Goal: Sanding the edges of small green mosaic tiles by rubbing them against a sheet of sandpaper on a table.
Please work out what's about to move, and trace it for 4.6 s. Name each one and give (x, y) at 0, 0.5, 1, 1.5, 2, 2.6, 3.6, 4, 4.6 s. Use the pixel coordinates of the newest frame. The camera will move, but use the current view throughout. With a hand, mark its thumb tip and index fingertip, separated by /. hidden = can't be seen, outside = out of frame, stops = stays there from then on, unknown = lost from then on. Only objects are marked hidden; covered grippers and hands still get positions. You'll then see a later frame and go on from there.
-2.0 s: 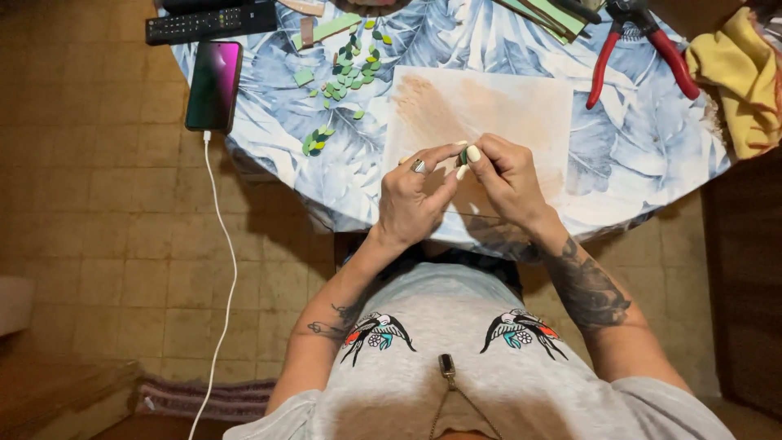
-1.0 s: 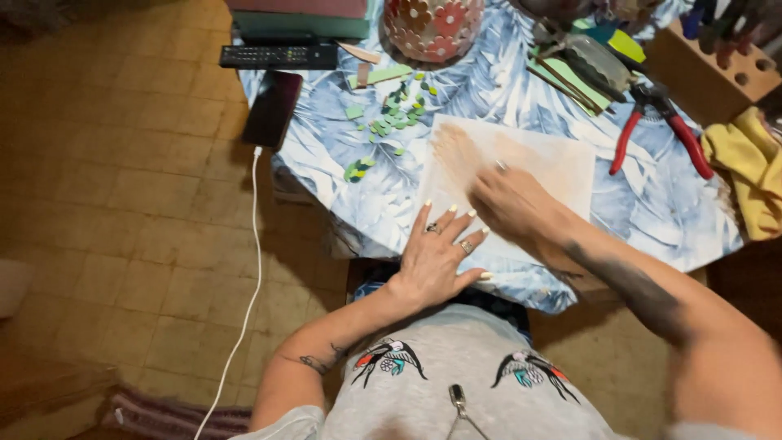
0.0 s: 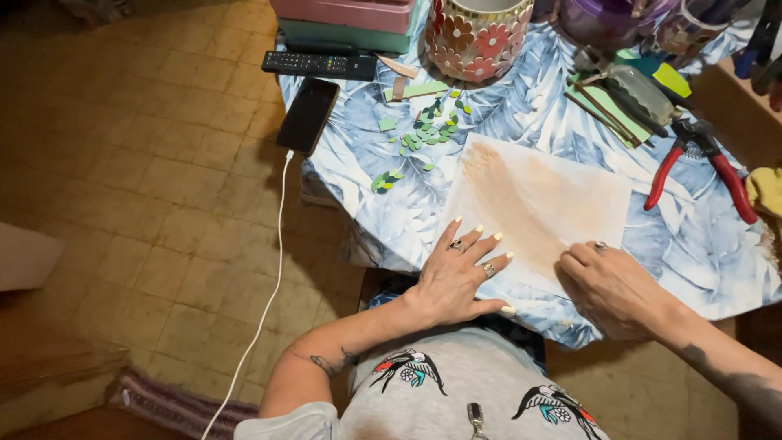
left hand: (510, 309)/(506, 261) (509, 307)/(507, 259) (531, 245)/(538, 214) (533, 245)/(541, 232) (517, 297)/(520, 261) (515, 307)/(512, 259) (515, 316)/(511, 260) (515, 306)/(509, 258) (520, 213)/(520, 222)
right hand: (567, 289)/(567, 279) (507, 232)/(506, 225) (557, 231)/(562, 249) (550, 227)/(549, 249) (577, 273)/(588, 275) (516, 238)/(520, 235) (570, 282)/(562, 269) (531, 205)/(535, 206) (533, 214)/(522, 229)

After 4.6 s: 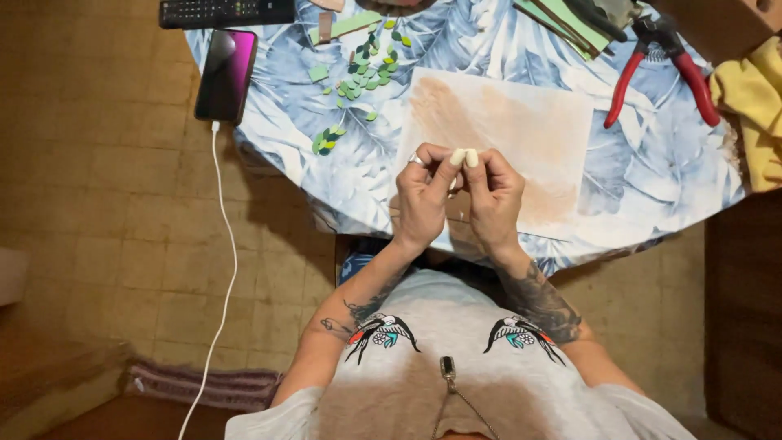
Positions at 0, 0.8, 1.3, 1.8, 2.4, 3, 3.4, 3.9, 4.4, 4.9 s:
left hand: (457, 153)/(459, 162) (446, 162)/(455, 173) (452, 221)/(453, 195) (460, 237)/(449, 194) (462, 241)/(448, 193) (471, 211)/(460, 197) (466, 189)/(473, 149) (459, 197)/(470, 168) (463, 234)/(464, 200) (465, 241)/(461, 202)
right hand: (474, 151)/(465, 169) (460, 165)/(453, 193) (503, 193)/(511, 195) (461, 163)/(471, 160) (423, 124)/(433, 124) (501, 177)/(498, 185) (468, 169)/(450, 170) (469, 177)/(450, 187) (513, 207)/(524, 199) (419, 122)/(432, 120)

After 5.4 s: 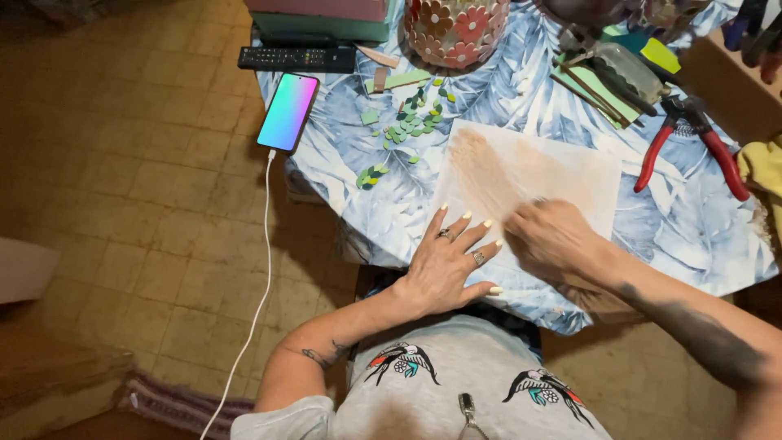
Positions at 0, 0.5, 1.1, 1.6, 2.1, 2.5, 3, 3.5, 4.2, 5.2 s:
small dark green leaf-shaped mosaic tile: hidden hidden hidden hidden (523, 231) (520, 226) (516, 220) (512, 216) hidden hidden
left hand: (499, 288)/(496, 248) (500, 292)/(499, 246) (528, 237)/(523, 222) (522, 224)/(526, 223) (523, 244)/(530, 213) (512, 240)/(524, 220) (518, 228)/(524, 206) (514, 225)/(519, 205) (496, 287)/(498, 253) (488, 298)/(491, 256)
right hand: (510, 238)/(517, 236) (552, 245)/(552, 243) (524, 232)/(507, 251) (518, 238)/(506, 253) (528, 226)/(509, 248) (512, 228)/(507, 251) (528, 209)/(504, 232) (527, 215)/(499, 228) (539, 255)/(554, 255) (518, 255)/(523, 253)

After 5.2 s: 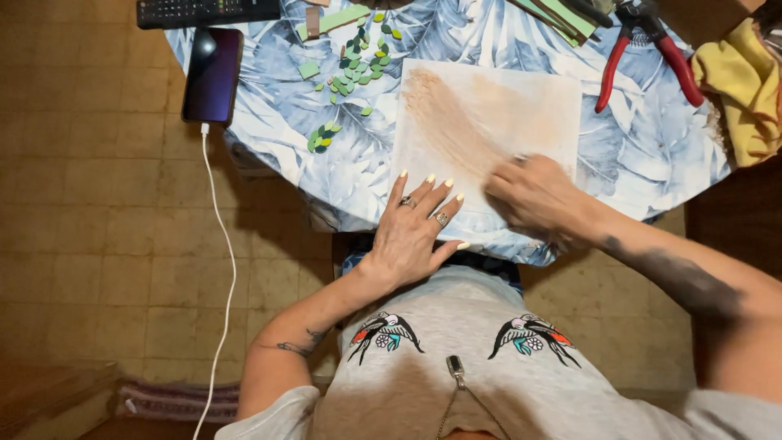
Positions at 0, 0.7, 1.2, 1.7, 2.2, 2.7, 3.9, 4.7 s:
small dark green leaf-shaped mosaic tile: hidden hidden (481, 171) hidden hidden hidden hidden (493, 142)
left hand: (463, 245)/(461, 201) (463, 243)/(461, 201) (470, 185)/(478, 163) (475, 206)/(469, 179) (463, 233)/(460, 197) (470, 241)/(460, 195) (472, 245)/(458, 192) (491, 129)/(493, 133)
right hand: (488, 196)/(493, 193) (545, 198)/(551, 191) (487, 173)/(493, 189) (505, 194)/(513, 187) (417, 113)/(425, 110) (499, 188)/(508, 183) (485, 177)/(485, 174) (495, 146)/(477, 158)

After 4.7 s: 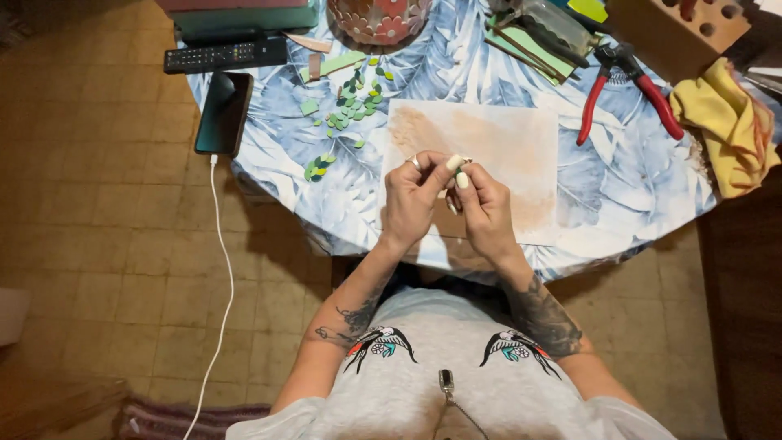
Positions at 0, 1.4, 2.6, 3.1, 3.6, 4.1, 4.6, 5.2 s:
small dark green leaf-shaped mosaic tile: (459, 172) (453, 178) hidden hidden hidden (464, 173) (472, 190) hidden
left hand: (456, 160)/(459, 164) (450, 193)/(456, 164) (444, 252)/(440, 221) (445, 256)/(439, 221) (444, 250)/(439, 219) (455, 186)/(463, 166) (456, 205)/(452, 180) (440, 242)/(442, 214)
right hand: (462, 176)/(447, 186) (455, 176)/(440, 189) (433, 187)/(443, 186) (410, 146)/(418, 146) (561, 191)/(561, 183) (466, 172)/(474, 187) (476, 188)/(488, 195) (398, 137)/(413, 132)

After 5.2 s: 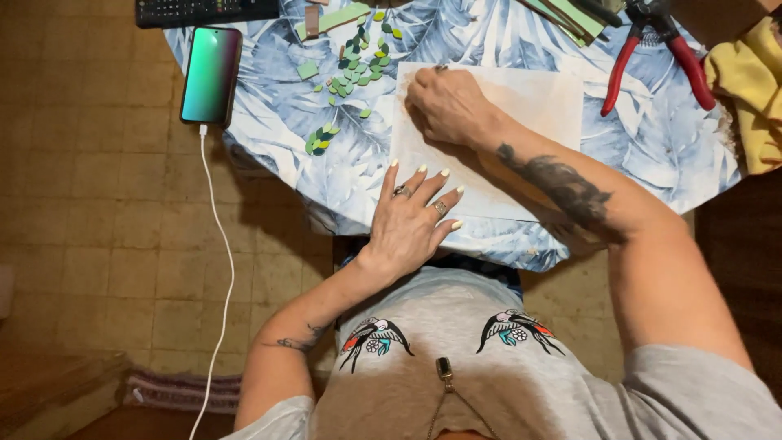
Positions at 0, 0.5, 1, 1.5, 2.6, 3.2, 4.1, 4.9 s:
small dark green leaf-shaped mosaic tile: hidden hidden hidden (472, 166) (468, 175) (467, 173) (467, 175) (372, 132)
left hand: (456, 223)/(459, 193) (460, 226)/(457, 193) (458, 226)/(456, 192) (459, 171)/(481, 153) (455, 160)/(475, 167) (453, 165)/(475, 166) (456, 178)/(472, 162) (404, 184)/(405, 160)
right hand: (408, 105)/(424, 100) (461, 183)/(469, 177) (544, 208)/(537, 203) (475, 171)/(466, 183) (474, 180)/(462, 190) (471, 186)/(462, 187) (475, 178)/(467, 186) (384, 130)/(389, 125)

